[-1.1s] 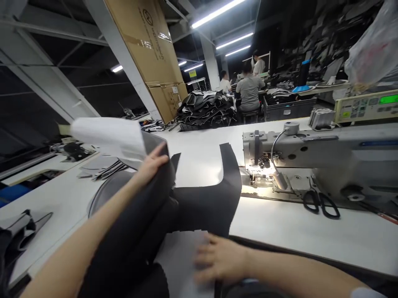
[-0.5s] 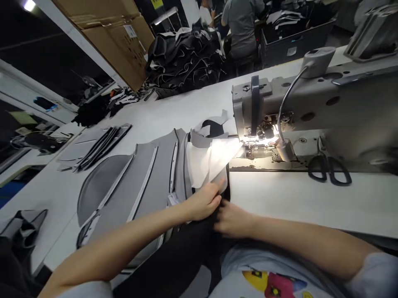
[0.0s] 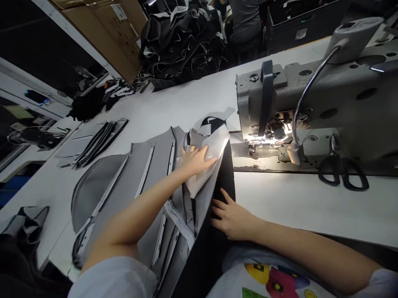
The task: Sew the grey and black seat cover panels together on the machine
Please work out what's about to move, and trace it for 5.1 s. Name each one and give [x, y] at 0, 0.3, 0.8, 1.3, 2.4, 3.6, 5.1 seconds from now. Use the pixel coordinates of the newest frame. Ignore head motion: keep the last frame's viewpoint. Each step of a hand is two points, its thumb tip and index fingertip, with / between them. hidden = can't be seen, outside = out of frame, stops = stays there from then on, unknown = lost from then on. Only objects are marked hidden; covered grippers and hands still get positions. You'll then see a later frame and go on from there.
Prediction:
grey seat cover with white seam strips: [159, 195] [154, 196] [142, 220] [149, 211] [170, 203] [174, 202] [181, 201]
curved black fabric panel: [219, 228] [226, 213] [212, 228] [224, 222] [244, 230] [250, 232] [251, 233]
left hand: [214, 159]/[206, 148] [217, 162]/[213, 157] [169, 177]/[168, 180] [217, 151]/[220, 140] [249, 157]/[252, 154] [248, 153]/[251, 155] [253, 175]/[252, 153]
right hand: [218, 231]/[212, 224] [219, 246]/[216, 238] [217, 236]/[205, 224] [224, 223]/[214, 214] [239, 228]/[237, 226] [244, 226]/[239, 221] [250, 223]/[242, 219]

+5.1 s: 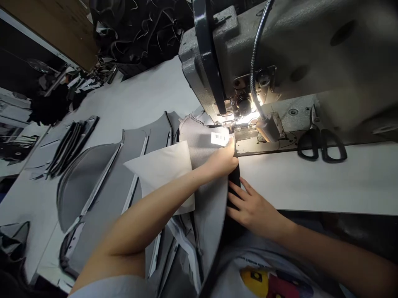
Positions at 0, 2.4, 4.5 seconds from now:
grey seat cover with white seam strips: [152, 199] [149, 178] [157, 154]
curved black fabric panel: [230, 219] hidden [206, 233]
left hand: [231, 160]/[231, 137] [194, 196]/[199, 173] [231, 158]/[232, 141]

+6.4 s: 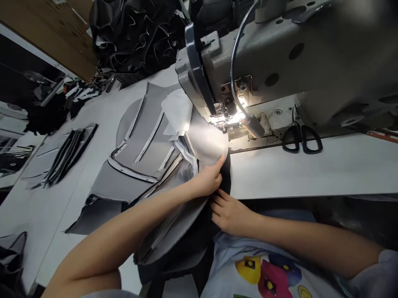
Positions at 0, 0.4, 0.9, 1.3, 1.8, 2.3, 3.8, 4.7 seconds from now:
grey seat cover with white seam strips: [159, 161] [165, 156] [163, 155] [163, 153] [162, 148] hidden [161, 146] [163, 137]
curved black fabric panel: [196, 236] [206, 220] [199, 221] [193, 222] [196, 209] [206, 209] [217, 199] [225, 186]
left hand: [218, 176]/[222, 156] [222, 162]/[225, 144] [225, 161]/[224, 140] [222, 163]/[223, 141] [220, 158]/[224, 138] unknown
right hand: [212, 220]/[210, 213] [213, 210]/[203, 209] unknown

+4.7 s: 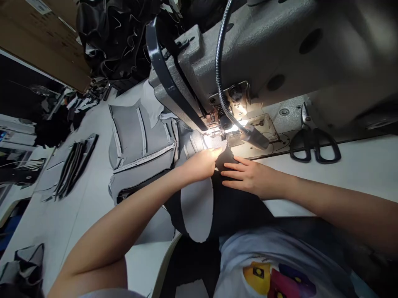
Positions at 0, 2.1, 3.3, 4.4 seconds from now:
curved black fabric panel: [227, 203] [222, 212] [224, 207] [208, 213]
left hand: [211, 164]/[225, 152] [223, 158]/[224, 142] [223, 153]/[220, 138] [222, 161]/[230, 156]
right hand: [241, 186]/[224, 185] [230, 191]/[223, 186] [230, 149]/[225, 141] [225, 188]/[217, 183]

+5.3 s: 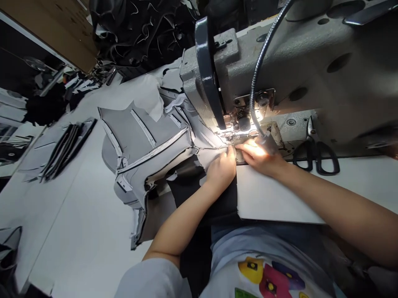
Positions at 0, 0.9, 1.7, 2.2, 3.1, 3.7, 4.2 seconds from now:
grey seat cover with white seam strips: [159, 149] [158, 149] [160, 146] [158, 147] [158, 143] [157, 141] [154, 138]
curved black fabric panel: [199, 195] [198, 191] [198, 192] [201, 190] [209, 203] [208, 205] [204, 206]
left hand: [230, 160]/[229, 147] [232, 158]/[226, 144] [231, 159]/[232, 147] [230, 158]/[227, 145] [231, 155]/[230, 146] [229, 160]/[230, 144] [224, 167]/[230, 148]

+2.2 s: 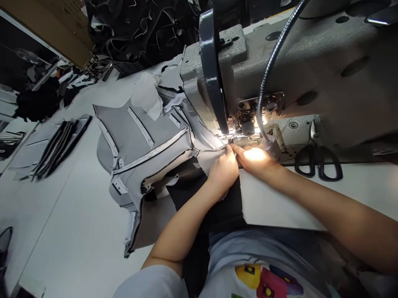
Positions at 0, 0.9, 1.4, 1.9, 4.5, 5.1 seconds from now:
grey seat cover with white seam strips: [155, 147] [156, 142] [155, 141] [151, 138] [145, 130] [145, 130]
curved black fabric panel: [199, 192] [207, 205] [207, 208] [203, 208] [200, 152] [200, 152]
left hand: [230, 160]/[227, 146] [231, 158]/[231, 148] [230, 163]/[230, 146] [224, 170]/[230, 151] unknown

